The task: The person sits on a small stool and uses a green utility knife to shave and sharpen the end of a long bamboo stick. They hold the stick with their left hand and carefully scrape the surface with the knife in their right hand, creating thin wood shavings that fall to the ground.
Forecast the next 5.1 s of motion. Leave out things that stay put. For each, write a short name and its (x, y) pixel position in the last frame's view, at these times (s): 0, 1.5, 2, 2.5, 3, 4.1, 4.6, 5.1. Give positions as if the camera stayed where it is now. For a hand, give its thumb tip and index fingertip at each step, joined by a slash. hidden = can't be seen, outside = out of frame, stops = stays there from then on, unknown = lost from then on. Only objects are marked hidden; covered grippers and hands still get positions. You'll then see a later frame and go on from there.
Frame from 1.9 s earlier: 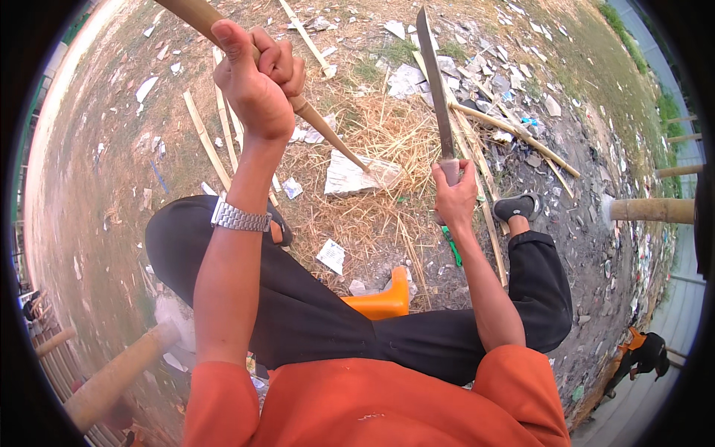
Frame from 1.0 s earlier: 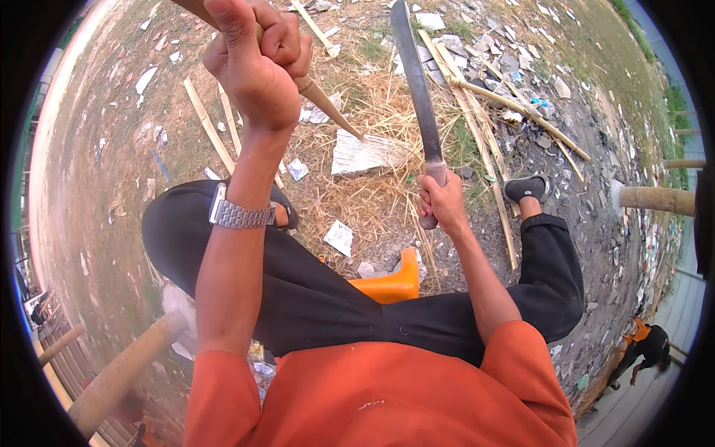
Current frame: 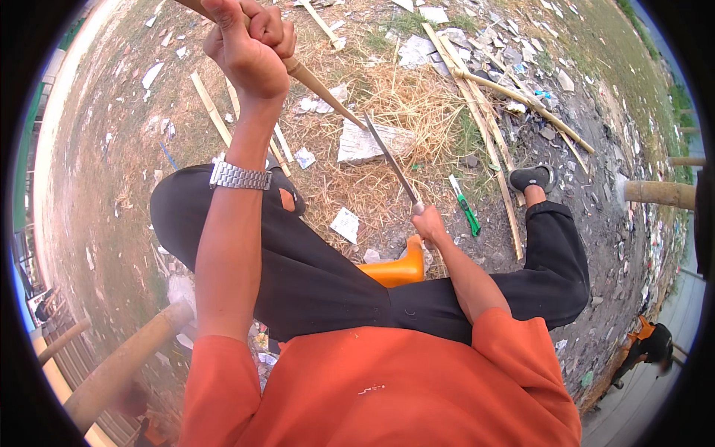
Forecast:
long bamboo strip: (296, 68) (304, 44) (317, 68) (311, 60) (321, 72) (289, 64) (307, 61) (312, 63)
machete: (395, 168) (388, 135) (381, 153) (385, 164) (389, 119) (390, 132) (438, 87) (613, 290)
left hand: (199, 8)/(244, 43) outside (293, 1)/(287, 14) (293, 7)/(298, 18) (299, 10)/(291, 16) (261, 9)/(243, 22) (294, 6)/(278, 11) (295, 2)/(284, 4)
right hand: (410, 218)/(415, 219) (393, 189)/(401, 191) (397, 203)/(401, 207) (400, 206)/(405, 208) (397, 190)/(401, 191) (402, 197)/(406, 196) (445, 151)/(451, 152) (603, 319)/(605, 320)

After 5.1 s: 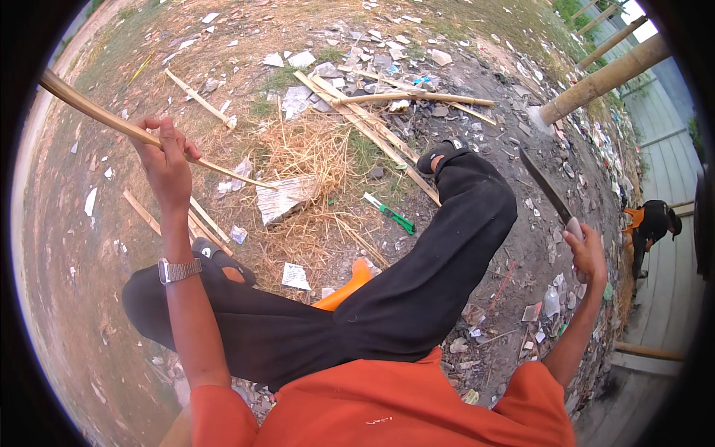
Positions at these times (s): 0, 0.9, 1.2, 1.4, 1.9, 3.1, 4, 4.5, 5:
long bamboo strip: (192, 159) (183, 160) (175, 160) (161, 156) (180, 164) (182, 191) (195, 199) (196, 210) (195, 213)
green utility knife: (391, 213) (391, 213) (391, 213) (391, 213) (383, 209) (251, 211) (218, 219) (218, 231) (223, 231)
left hand: (165, 120)/(160, 123) (146, 127)/(152, 128) (140, 134)/(151, 133) (143, 135)/(151, 135) (146, 141)/(152, 140) (136, 145)/(170, 171) (141, 158)/(176, 182) (141, 171)/(175, 189) (144, 171)/(177, 193)
right hand: (563, 235)/(568, 235) (585, 144)/(584, 143) (379, 106)/(390, 108) (359, 163)/(362, 161) (392, 220)/(400, 208) (268, 213)/(278, 213) (225, 228)/(237, 231) (231, 232)/(242, 232) (235, 231)/(247, 234)

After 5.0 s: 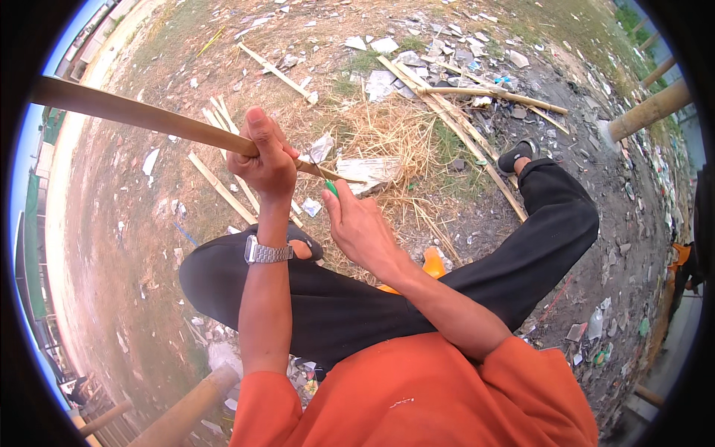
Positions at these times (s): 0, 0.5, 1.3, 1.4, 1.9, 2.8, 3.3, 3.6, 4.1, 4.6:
green utility knife: (332, 188) (342, 197) (339, 197) (335, 198) (352, 224) (373, 205) (335, 206) (341, 212) (331, 210) (351, 206)
left hand: (247, 113)/(281, 143) (254, 118)/(284, 146) (259, 120)/(283, 155) (255, 122)/(274, 159) (262, 126)/(283, 152) (258, 120)/(280, 151) (265, 120)/(287, 148) (261, 121)/(284, 150) (258, 118)/(284, 143) (255, 118)/(281, 143)
right hand: (330, 195)/(340, 201) (341, 200)/(349, 204) (335, 203)/(344, 206) (332, 204)/(341, 205) (344, 207)/(352, 208) (345, 198)/(353, 204) (344, 198)/(350, 203) (341, 197)/(347, 200) (341, 199)/(349, 203) (356, 197)/(363, 201)

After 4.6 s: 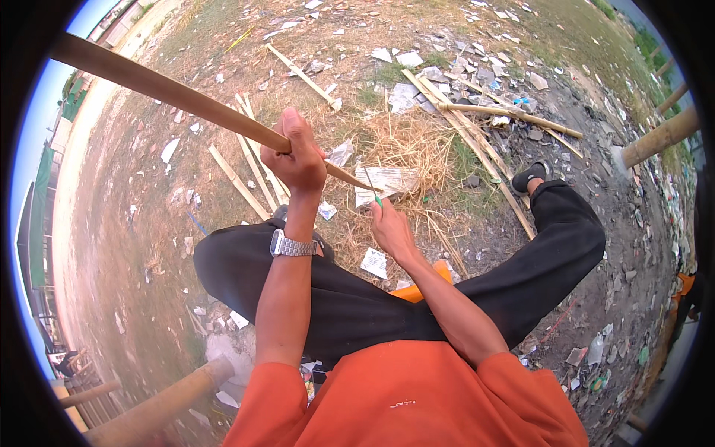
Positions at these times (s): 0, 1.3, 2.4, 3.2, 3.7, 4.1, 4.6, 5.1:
long bamboo strip: (328, 168) (333, 167) (333, 163) (322, 159) (344, 164) (324, 151) (334, 162) (333, 162)
green utility knife: (378, 200) (359, 198) (367, 196) (376, 191) (405, 213) (385, 161) (344, 188) (358, 187)
left hand: (291, 112)/(312, 139) (304, 115)/(316, 149) (283, 107)/(309, 137) (271, 107)/(295, 137) (297, 106)/(318, 138) (270, 100)/(296, 129) (281, 108)/(307, 140) (292, 112)/(309, 147)
right hand: (375, 202)/(380, 207) (362, 205)/(369, 209) (365, 201)/(368, 207) (373, 195)/(380, 199) (400, 210)/(407, 214) (383, 167)/(385, 176) (348, 193)/(352, 206) (357, 191)/(361, 205)

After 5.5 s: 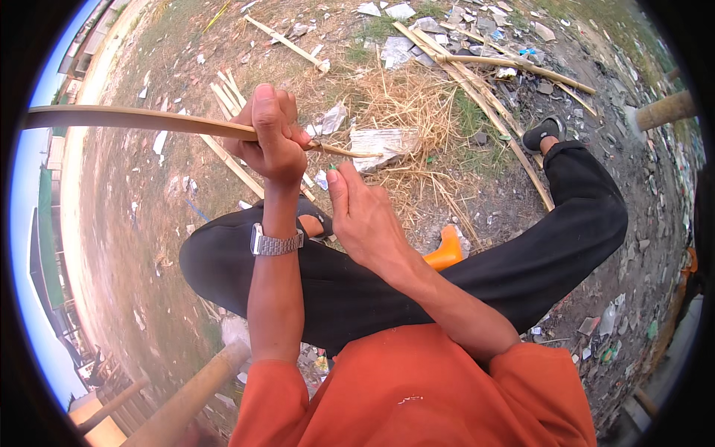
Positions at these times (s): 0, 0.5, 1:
long bamboo strip: (308, 144) (297, 142) (291, 148)
green utility knife: (333, 168) (328, 166) (361, 172)
left hand: (252, 90)/(276, 132) (243, 90)/(263, 133) (237, 99)/(262, 136)
right hand: (335, 172)/(343, 186) (327, 173)/(339, 184) (367, 182)/(376, 191)

